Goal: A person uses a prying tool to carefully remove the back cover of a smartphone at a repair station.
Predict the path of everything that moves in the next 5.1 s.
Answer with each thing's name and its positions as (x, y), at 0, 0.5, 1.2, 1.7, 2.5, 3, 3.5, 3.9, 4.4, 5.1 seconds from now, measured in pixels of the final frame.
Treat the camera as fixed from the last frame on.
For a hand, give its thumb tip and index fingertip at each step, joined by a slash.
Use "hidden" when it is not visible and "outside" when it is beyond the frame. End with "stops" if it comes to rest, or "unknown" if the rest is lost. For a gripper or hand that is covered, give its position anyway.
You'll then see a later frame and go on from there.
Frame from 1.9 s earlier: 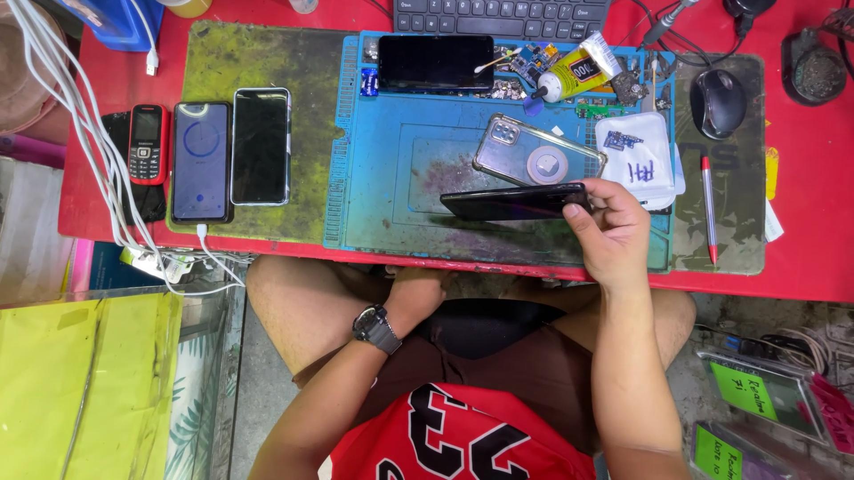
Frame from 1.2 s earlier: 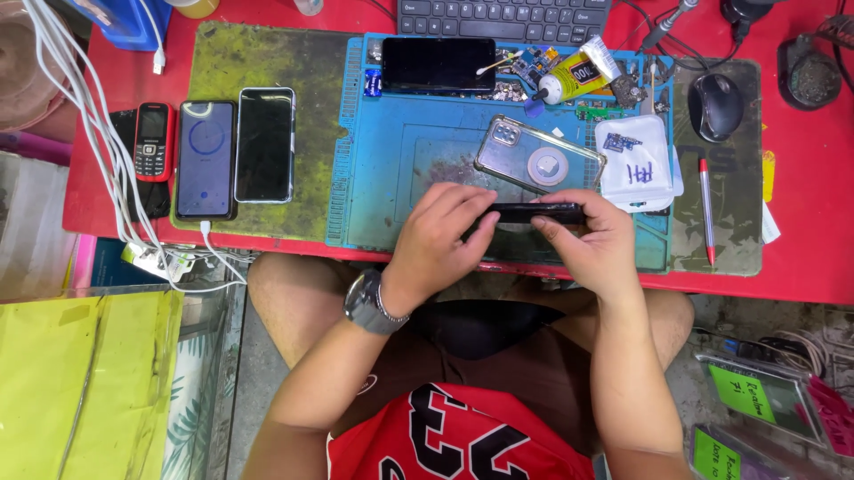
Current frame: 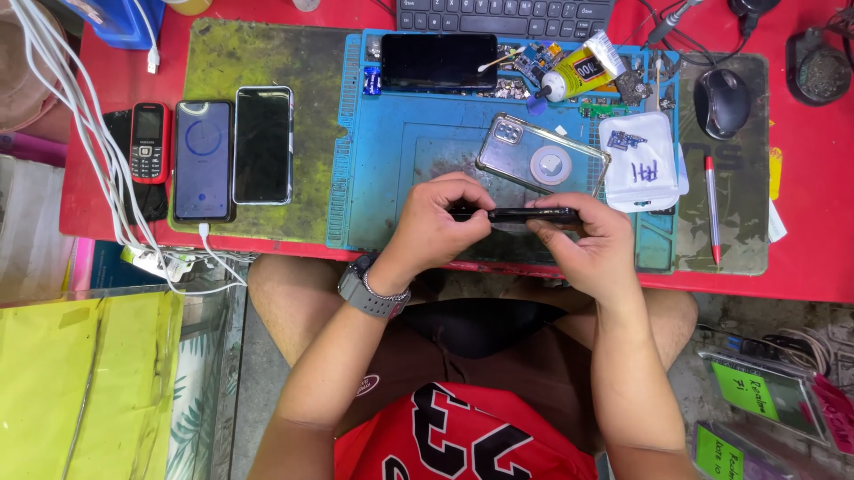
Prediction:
left hand: (488, 215)/(493, 210) (483, 223)/(488, 216) (482, 230)/(486, 222) (471, 224)/(488, 215) (451, 216)/(450, 218) (495, 215)/(491, 210) (486, 215)/(477, 222) (489, 208)/(486, 200) (505, 218)/(503, 220) (488, 213)/(489, 202)
right hand: (531, 220)/(540, 206) (527, 223)/(533, 212) (520, 233)/(526, 226) (527, 228)/(531, 216) (538, 219)/(546, 202) (533, 220)/(537, 202) (531, 217)/(540, 203) (531, 213)/(542, 199) (530, 220)/(538, 207) (527, 223)/(536, 210)

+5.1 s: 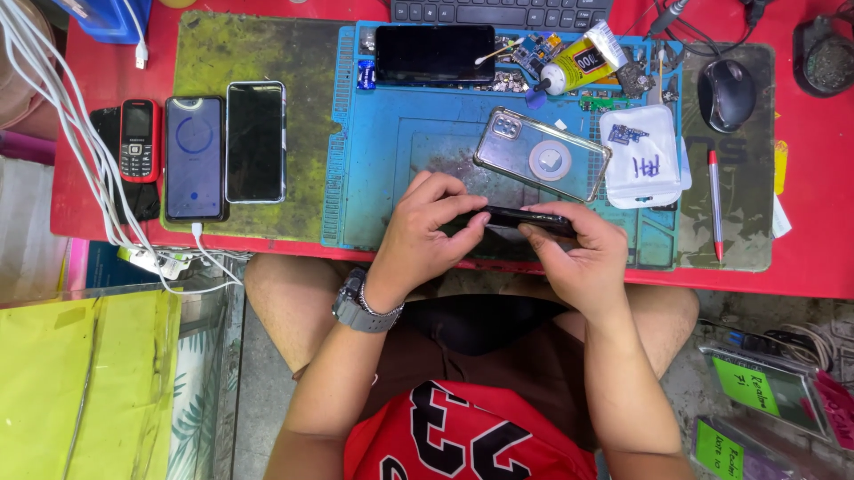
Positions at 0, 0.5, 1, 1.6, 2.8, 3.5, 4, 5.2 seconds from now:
left hand: (486, 213)/(486, 202) (478, 207)/(488, 202) (485, 220)/(486, 207) (475, 218)/(484, 194) (453, 209)/(443, 219) (447, 217)/(446, 220) (484, 290)/(471, 292) (458, 202)/(467, 189)
right hand: (526, 222)/(535, 209) (528, 218)/(538, 205) (525, 223)/(532, 210) (530, 216)/(540, 201) (535, 218)/(548, 203) (546, 219)/(556, 205) (551, 210)/(562, 199) (547, 211)/(558, 196)

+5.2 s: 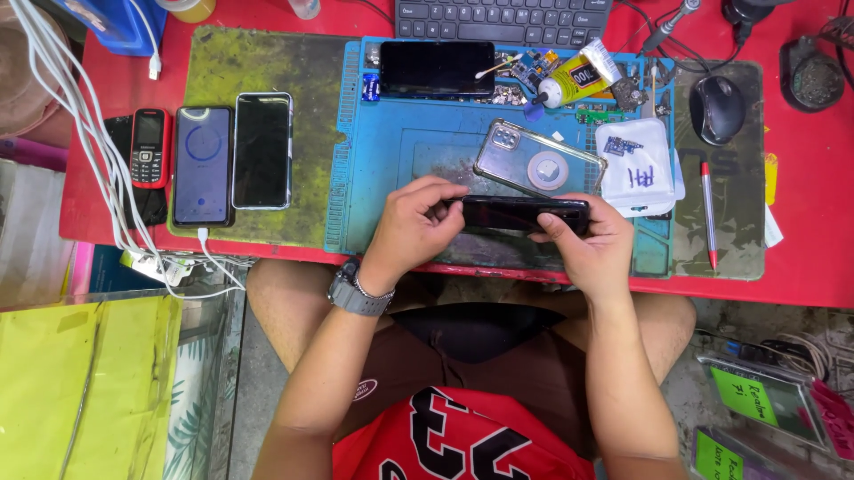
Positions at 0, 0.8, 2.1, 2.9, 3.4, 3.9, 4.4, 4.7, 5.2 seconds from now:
black smartphone: (518, 213) (518, 216) (512, 230) stops
left hand: (459, 206)/(468, 194) (458, 206)/(465, 197) (445, 224)/(449, 212) (450, 220)/(448, 217) (438, 212)/(437, 209) (457, 220)/(452, 215) (453, 213)/(455, 217) (450, 213)/(447, 215) (433, 204)/(428, 178)
right hand: (545, 216)/(556, 202) (544, 220)/(554, 207) (530, 238)/(543, 226) (527, 241)/(540, 228) (536, 237)/(549, 223) stops

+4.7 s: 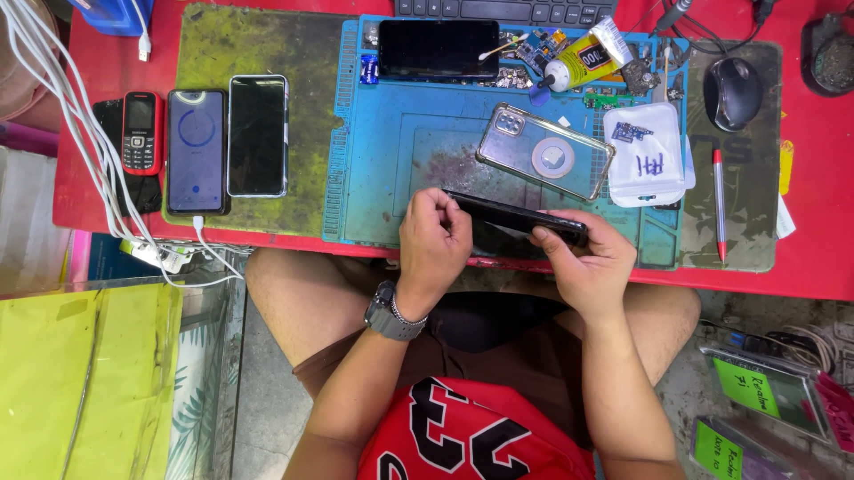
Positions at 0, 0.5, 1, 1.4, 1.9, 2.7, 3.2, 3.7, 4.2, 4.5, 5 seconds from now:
left hand: (451, 203)/(448, 205) (433, 194)/(428, 167) (406, 182)/(411, 185) (458, 247)/(443, 231) (479, 261)/(480, 266) (486, 259)/(490, 264) (480, 298)/(469, 299) (457, 294)/(448, 296) (454, 291)/(439, 294) (451, 271)/(455, 244) (454, 219)/(447, 212)
right hand: (535, 230)/(553, 217) (535, 230)/(552, 214) (538, 229)/(554, 214) (541, 230)/(555, 215) (540, 231)/(556, 216) (538, 231)/(554, 218) (542, 228)/(557, 214) (548, 225)/(560, 212) (547, 225)/(560, 210) (542, 234)/(556, 219) (525, 246)/(543, 235)

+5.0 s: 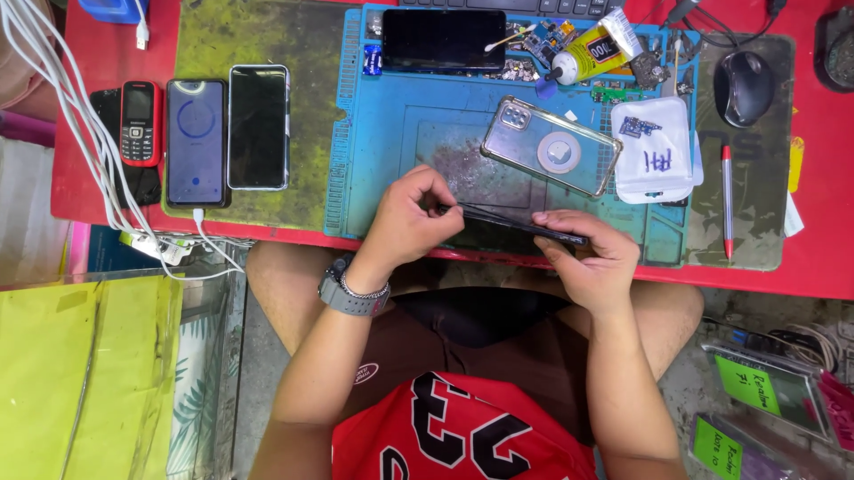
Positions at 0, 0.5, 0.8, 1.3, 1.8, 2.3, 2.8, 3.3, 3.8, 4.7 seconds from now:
black smartphone: (515, 225) (509, 228) (508, 226) (511, 227) (518, 214) (505, 178) (507, 184) (500, 178) (495, 169) (485, 176)
dark iridescent phone back cover: hidden hidden hidden hidden hidden (505, 178) (507, 184) (497, 178) (491, 169) (481, 171)
left hand: (458, 211)/(452, 205) (482, 221)/(453, 206) (489, 224)/(451, 207) (496, 230)/(452, 207) (484, 217)/(483, 196) (465, 189)/(466, 193) (479, 202)/(476, 177) (505, 239)/(491, 177) (502, 216)/(496, 162) (490, 178)/(466, 104)
right hand: (531, 240)/(549, 229) (527, 239)/(544, 232) (527, 238)/(542, 230) (524, 236)/(538, 229) (534, 227)/(560, 197) (523, 255)/(526, 202) (513, 261)/(529, 211) (497, 250)/(509, 208) (499, 239)/(509, 201) (493, 243)/(504, 212)

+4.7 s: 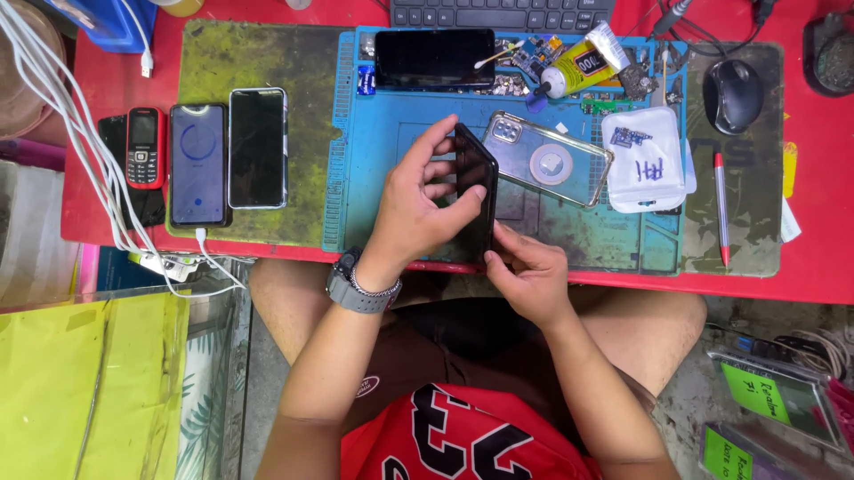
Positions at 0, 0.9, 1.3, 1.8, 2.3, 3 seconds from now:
black smartphone: (476, 191) (467, 189) (464, 186) (462, 189) (463, 195) (493, 169)
dark iridescent phone back cover: (472, 187) (463, 183) (460, 183) (458, 186) (458, 191) (431, 163)
left hand: (479, 194)/(454, 124) (479, 195)/(456, 121) (491, 191)/(456, 154) (491, 186)/(466, 165) (489, 185)/(452, 174) (430, 176)/(426, 140)
right hand: (489, 256)/(498, 225) (483, 256)/(490, 224) (483, 252)/(490, 219) (483, 250)/(489, 219) (484, 251)/(487, 219) (506, 214)/(505, 190)

